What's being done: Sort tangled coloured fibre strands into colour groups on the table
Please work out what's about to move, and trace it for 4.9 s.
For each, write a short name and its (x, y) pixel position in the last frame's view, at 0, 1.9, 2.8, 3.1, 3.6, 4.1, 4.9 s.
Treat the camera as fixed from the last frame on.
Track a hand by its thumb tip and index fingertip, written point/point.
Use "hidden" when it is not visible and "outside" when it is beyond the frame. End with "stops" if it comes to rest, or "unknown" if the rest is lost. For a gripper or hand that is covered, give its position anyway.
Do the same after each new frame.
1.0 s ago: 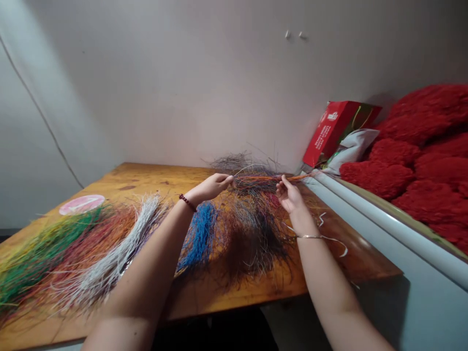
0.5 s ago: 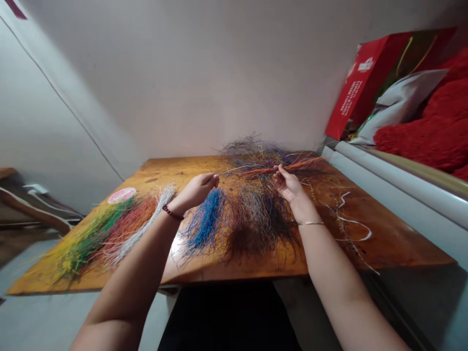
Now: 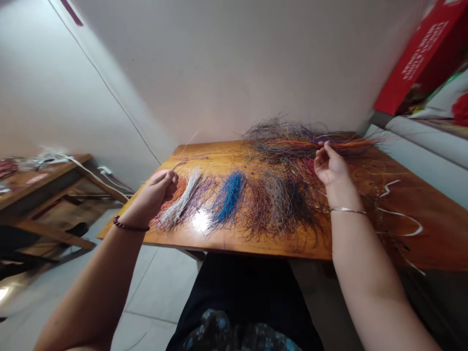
left hand: (178, 174)/(173, 185) (184, 193)/(186, 199) (191, 198)/(188, 203) (190, 196)/(188, 200) (188, 197)/(187, 200) (192, 189)/(190, 191) (182, 170)/(180, 172)

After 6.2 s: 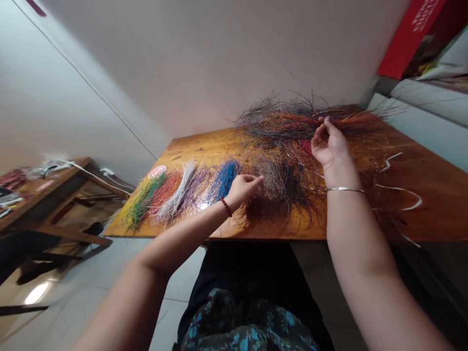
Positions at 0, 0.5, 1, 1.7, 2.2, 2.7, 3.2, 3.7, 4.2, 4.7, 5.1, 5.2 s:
bunch of orange and purple fibre strands: (322, 121) (320, 120) (317, 122) (313, 122) (297, 129) (276, 140) (311, 122) (310, 124) (305, 125) (300, 127) (299, 143) (296, 144)
left hand: (266, 177)/(259, 189) (181, 186)/(178, 187) (180, 198)/(177, 199) (189, 185)/(187, 189) (260, 151)/(262, 158) (264, 157)/(271, 162) (257, 155)/(263, 161) (249, 156)/(254, 164) (254, 169)/(241, 178) (239, 147)/(248, 144) (254, 156)/(256, 159) (257, 158)/(256, 163)
right hand: (325, 117)/(325, 119) (322, 119)/(323, 118) (320, 120)/(317, 120) (317, 122)/(315, 122) (298, 123)/(296, 127) (274, 135)/(275, 139) (313, 118)/(309, 123) (310, 120)/(307, 122) (305, 121)/(302, 123) (302, 129)/(308, 129) (297, 134)/(300, 136) (296, 133)/(297, 137)

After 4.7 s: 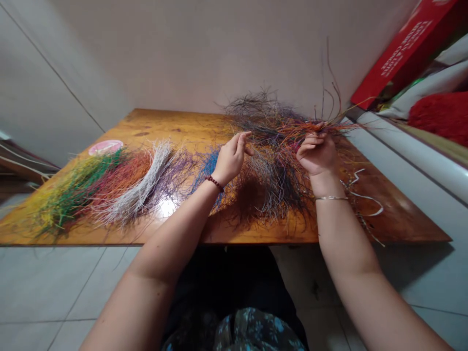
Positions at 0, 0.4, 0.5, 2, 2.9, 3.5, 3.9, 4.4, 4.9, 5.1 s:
bunch of orange and purple fibre strands: (314, 128) (309, 144) (307, 145) (293, 155) (284, 155) (286, 155) (290, 152) (292, 144) (300, 133) (299, 130)
thin dark purple fibre strand: hidden hidden hidden hidden hidden (242, 162) (234, 152) (231, 130) (183, 117) (135, 62)
left hand: (246, 135)/(253, 134) (264, 149)/(261, 154) (266, 152)/(260, 158) (271, 152)/(274, 156) (277, 152)/(276, 153) (266, 145)/(265, 150) (254, 132)/(256, 140) (231, 121)/(234, 130) (178, 111)/(188, 117) (141, 82)/(150, 93)
right hand: (316, 130)/(323, 132) (308, 135)/(313, 137) (308, 134)/(310, 137) (293, 152)/(294, 158) (281, 155)/(280, 159) (282, 153)/(281, 159) (290, 152)/(285, 156) (291, 135)/(291, 140) (302, 127)/(301, 131) (302, 129)/(301, 130)

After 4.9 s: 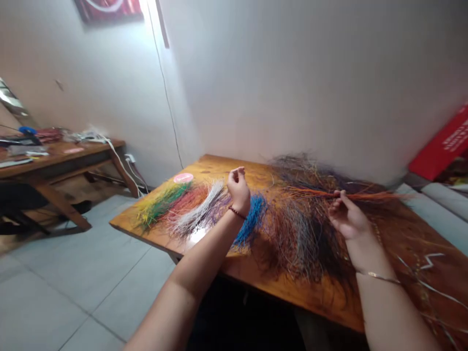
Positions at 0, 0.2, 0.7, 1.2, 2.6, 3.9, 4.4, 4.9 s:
bunch of orange and purple fibre strands: (337, 194) (336, 191) (334, 193) (333, 194) (325, 198) (327, 195) stops
thin dark purple fibre strand: (241, 170) (227, 144) (219, 193) hidden hidden hidden hidden hidden
left hand: (239, 166)/(243, 170) (227, 153)/(228, 157) (222, 197)/(218, 198) (217, 179)/(215, 175) (281, 200)/(282, 194) unknown
right hand: (339, 189)/(338, 192) (339, 190)/(337, 191) (335, 190)/(332, 192) (336, 189)/(333, 192) (321, 193)/(319, 196) (324, 191)/(321, 194) (325, 190)/(323, 194) (328, 190)/(324, 193)

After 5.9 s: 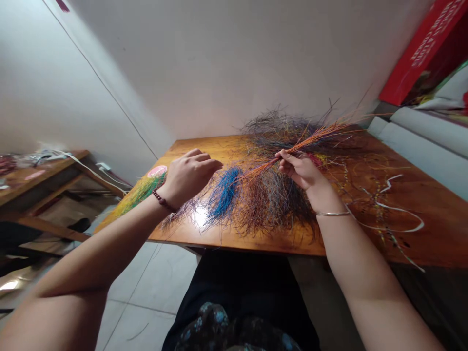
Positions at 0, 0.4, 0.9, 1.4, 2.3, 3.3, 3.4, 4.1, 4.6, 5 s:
bunch of orange and purple fibre strands: (284, 155) (290, 150) (287, 152) (286, 153) (278, 158) (296, 147) (301, 146) (303, 145) (300, 146) (296, 148)
left hand: (219, 168)/(221, 170) (154, 161)/(153, 163) unknown
right hand: (280, 151)/(278, 155) (287, 146)/(285, 150) (284, 149)/(281, 153) (284, 150)/(280, 154) (273, 157)/(271, 161) (292, 142)/(290, 148) (298, 139)/(295, 145) (301, 138)/(300, 144) (299, 140)/(297, 145) (294, 141)/(292, 147)

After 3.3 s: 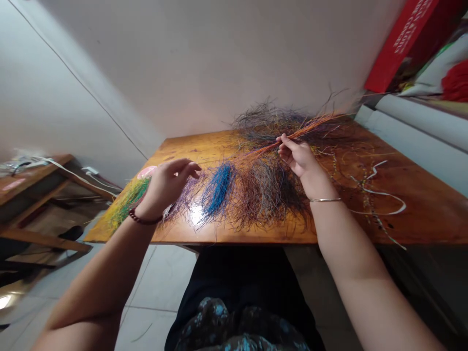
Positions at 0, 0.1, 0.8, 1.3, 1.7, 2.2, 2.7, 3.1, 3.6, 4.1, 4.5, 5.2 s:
bunch of orange and purple fibre strands: (284, 139) (289, 137) (291, 137) (289, 138) (285, 140) (279, 148) (278, 151) (284, 149) (297, 141) (288, 147) (278, 153) (270, 159)
left hand: (196, 165)/(199, 172) (178, 158)/(183, 165) (224, 177)/(220, 187) (241, 189)/(234, 198) (228, 171)/(217, 160) (227, 169)/(230, 166) (242, 184)/(240, 183) (234, 185)/(237, 188) (213, 181)/(213, 186) (238, 183)/(235, 191) (242, 178)/(241, 185) (252, 182)/(253, 183)
right hand: (280, 134)/(279, 141) (286, 131)/(284, 138) (290, 130)/(289, 136) (287, 132)/(285, 137) (282, 133)/(281, 139) (276, 150)/(272, 152) (275, 154)/(272, 156) (283, 146)/(281, 150) (298, 130)/(294, 143) (286, 146)/(285, 149) (275, 157)/(274, 159) (263, 170)/(261, 173)

